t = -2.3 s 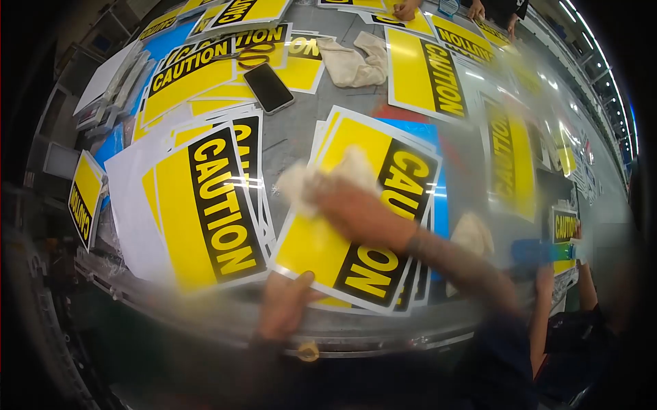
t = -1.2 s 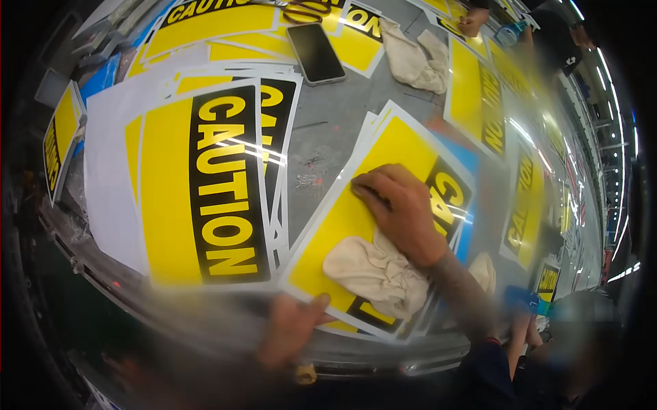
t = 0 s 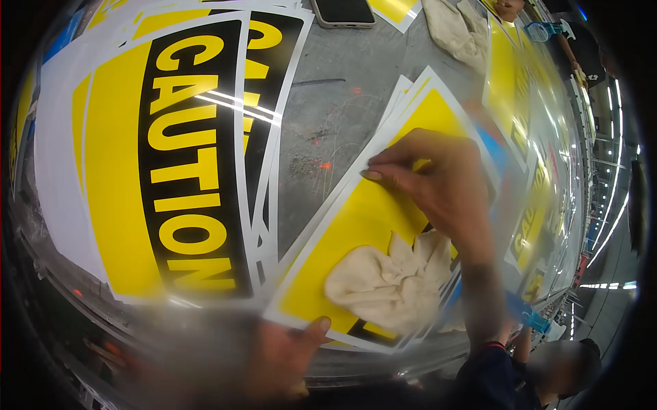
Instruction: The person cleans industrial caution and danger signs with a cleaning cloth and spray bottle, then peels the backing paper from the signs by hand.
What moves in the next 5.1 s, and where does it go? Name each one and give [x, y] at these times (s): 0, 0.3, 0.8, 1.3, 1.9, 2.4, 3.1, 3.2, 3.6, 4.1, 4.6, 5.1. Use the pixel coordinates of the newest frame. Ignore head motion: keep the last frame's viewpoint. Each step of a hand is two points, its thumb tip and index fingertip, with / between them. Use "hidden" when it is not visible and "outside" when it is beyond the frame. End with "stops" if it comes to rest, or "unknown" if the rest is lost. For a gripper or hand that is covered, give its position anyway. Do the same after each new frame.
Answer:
white cleaning cloth: [390, 282] [390, 282] [390, 282] [390, 282] [390, 282] [418, 182] [395, 180] [404, 172] [417, 160] [408, 126] [401, 131] [357, 234]
yellow caution sign: [385, 217] [385, 218] [385, 217] [393, 221] [407, 250] [400, 256] [400, 256] [403, 259] [404, 258] [397, 253] [395, 254] [411, 261]
left hand: [325, 321]/[312, 286] [325, 322]/[311, 286] [326, 321]/[312, 286] [326, 320]/[313, 287] [329, 319]/[319, 279] [328, 319]/[317, 277] [327, 317]/[317, 277] [329, 320]/[320, 281] [331, 319]/[321, 279] [330, 318]/[320, 277] [329, 316]/[319, 278] [330, 323]/[325, 278]
right hand: [376, 172]/[383, 162] [376, 172]/[382, 162] [377, 170]/[383, 160] [377, 219]/[373, 182] [394, 206]/[416, 135] [384, 235]/[377, 195] [360, 228]/[348, 186] [371, 205]/[375, 157] [404, 224]/[400, 207] [400, 206]/[383, 187] [392, 208]/[374, 189] [369, 299]/[368, 273]

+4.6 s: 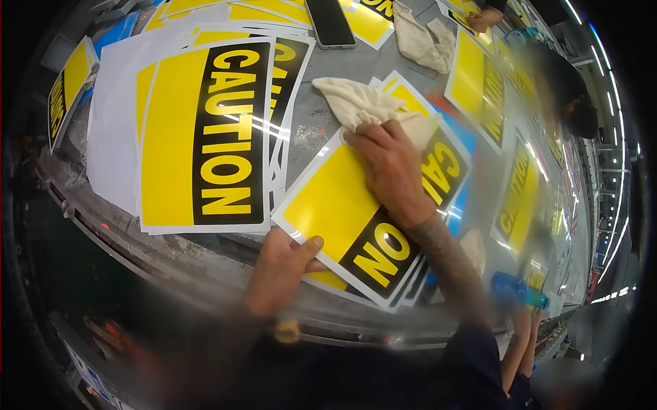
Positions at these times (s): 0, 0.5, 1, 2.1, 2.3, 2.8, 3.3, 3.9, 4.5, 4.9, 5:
white cleaning cloth: [372, 110] [346, 186] [368, 214] [440, 152] [350, 197] [365, 194] [368, 185] [350, 223] [452, 127] [478, 179] [477, 184]
yellow caution sign: [372, 191] [380, 193] [385, 189] [370, 180] [368, 176] [367, 175] [369, 177] [363, 182] [338, 201] [173, 124] [177, 127]
left hand: [321, 238]/[316, 215] [320, 238]/[319, 208] [316, 240]/[310, 211] [309, 212]/[336, 194] [313, 205]/[335, 191] [321, 213]/[327, 195] [318, 216]/[325, 198] [312, 243]/[301, 213] [309, 266]/[297, 223] [152, 211]/[158, 189] [153, 211]/[163, 197]
right hand: [366, 156]/[351, 139] [354, 230]/[351, 202] [380, 247]/[377, 218] [431, 186]/[448, 153] [353, 253]/[360, 208] [358, 252]/[367, 210] [358, 237]/[372, 195] [371, 247]/[367, 216] [436, 178]/[434, 155] [469, 201]/[472, 175] [464, 205]/[471, 185]

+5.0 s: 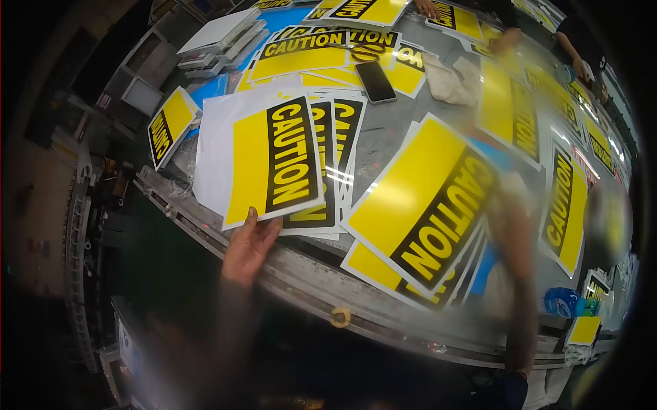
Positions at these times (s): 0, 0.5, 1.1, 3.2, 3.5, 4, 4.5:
white cleaning cloth: [509, 195] [460, 212] [450, 184] hidden [430, 214] [426, 179] [467, 181]
yellow caution sign: [273, 161] [292, 170] stops
yellow caution sign: [423, 202] [423, 202] [423, 199] [433, 179] [432, 189] [435, 192] [434, 198]
left hand: [253, 210]/[260, 205] [353, 226]/[346, 214] [376, 230]/[361, 184] [388, 221]/[390, 205] [387, 226]/[390, 213] [388, 233]/[390, 223] [386, 231]/[389, 223]
right hand: [496, 213]/[499, 194] [428, 256]/[431, 219] [438, 218]/[431, 191] [460, 176]/[466, 157] [418, 253]/[412, 228] [426, 213]/[417, 189] [452, 229]/[444, 206]

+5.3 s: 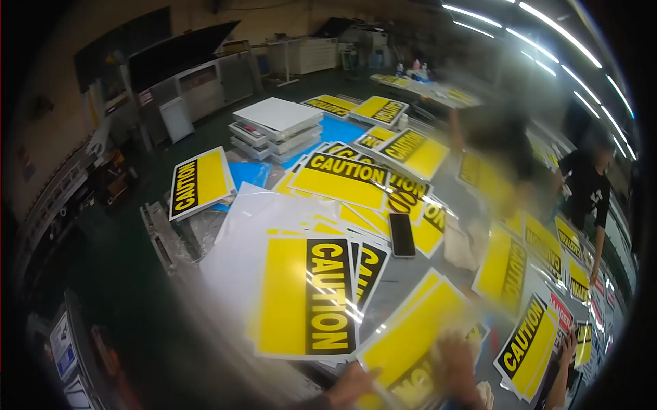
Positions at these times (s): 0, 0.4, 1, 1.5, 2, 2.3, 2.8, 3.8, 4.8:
white cleaning cloth: [457, 338] [471, 317] [449, 340] [440, 294] [473, 329] [476, 330] [407, 340] [499, 353] outside
yellow caution sign: [421, 343] [416, 345] [416, 345] [412, 344] [415, 345] [407, 349] [409, 350] [401, 351] [408, 321]
left hand: [379, 369]/[382, 361] [379, 370]/[381, 357] [381, 369]/[382, 356] [379, 369]/[380, 356] [385, 367]/[387, 355] [382, 384]/[387, 361] [377, 380]/[382, 360] [350, 368]/[349, 352] outside
right hand: [435, 364]/[440, 342] [449, 344]/[453, 325] [418, 370]/[420, 348] [436, 311]/[435, 294] [443, 348]/[449, 326] [452, 345]/[455, 327] [392, 353]/[387, 333] [501, 356]/[515, 341] outside

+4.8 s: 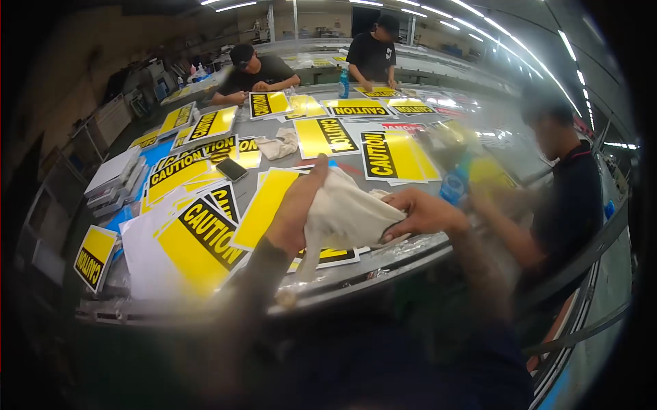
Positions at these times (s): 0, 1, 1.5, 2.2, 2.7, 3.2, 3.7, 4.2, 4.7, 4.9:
white cleaning cloth: [344, 213] [339, 275] [365, 250] [384, 215] [324, 206] [327, 210] [311, 192] [308, 169] [289, 223] [318, 177]
yellow caution sign: [275, 210] [275, 210] [275, 210] [284, 214] [285, 212] [281, 215] [293, 213] [281, 225] [288, 222] [280, 222]
left hand: [322, 164]/[346, 182] [357, 242]/[350, 232] [358, 240]/[356, 233] [269, 258]/[243, 217] [263, 244]/[238, 207] [239, 228]/[229, 216] [251, 222]/[252, 218] [249, 238]/[242, 234] [252, 240]/[246, 235] [244, 236]/[245, 237]
right hand: [389, 233]/[378, 209] [350, 286]/[346, 261] [360, 259]/[360, 229] [387, 204]/[380, 208] [324, 214]/[322, 201] [327, 218]/[325, 205] [311, 206]/[302, 188] [311, 186]/[304, 175] [310, 209]/[301, 200] [322, 195]/[315, 187]

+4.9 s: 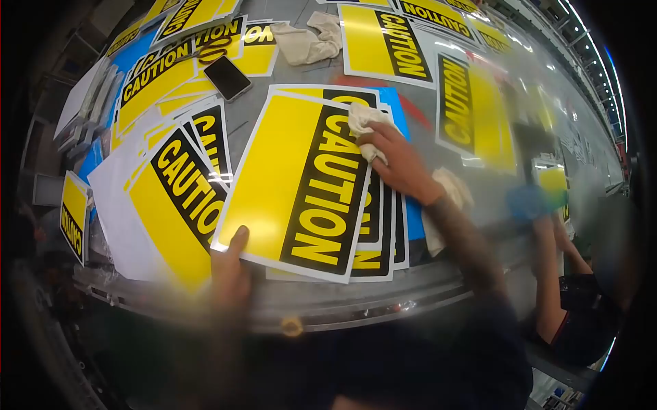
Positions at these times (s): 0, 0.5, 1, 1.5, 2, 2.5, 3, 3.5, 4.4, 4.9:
white cleaning cloth: [370, 129] [312, 239] [417, 109] [325, 212] [331, 259] [333, 163] [420, 110] [429, 138] [363, 151] [367, 167]
yellow caution sign: [293, 182] [297, 171] [301, 177] [300, 180] [299, 179] [300, 183] [224, 184] [183, 200] stops
yellow caution sign: hidden hidden hidden hidden hidden hidden [314, 185] [314, 185] [307, 174] [289, 189]
left hand: [235, 229]/[238, 214] [294, 250]/[290, 233] [293, 252]/[292, 236] [291, 251]/[288, 233] [295, 249]/[291, 232] [300, 252]/[294, 229] [240, 266]/[234, 242] [191, 265]/[218, 277] [261, 243]/[245, 211] [270, 240]/[260, 215]
right hand: [369, 162]/[359, 146] [349, 234]/[329, 221] [410, 128]/[413, 92] [349, 218]/[326, 198] [345, 273]/[320, 261] [346, 192]/[331, 170] [409, 101]/[405, 87] [423, 143]/[422, 123] [369, 177]/[361, 146] [369, 190]/[364, 163]

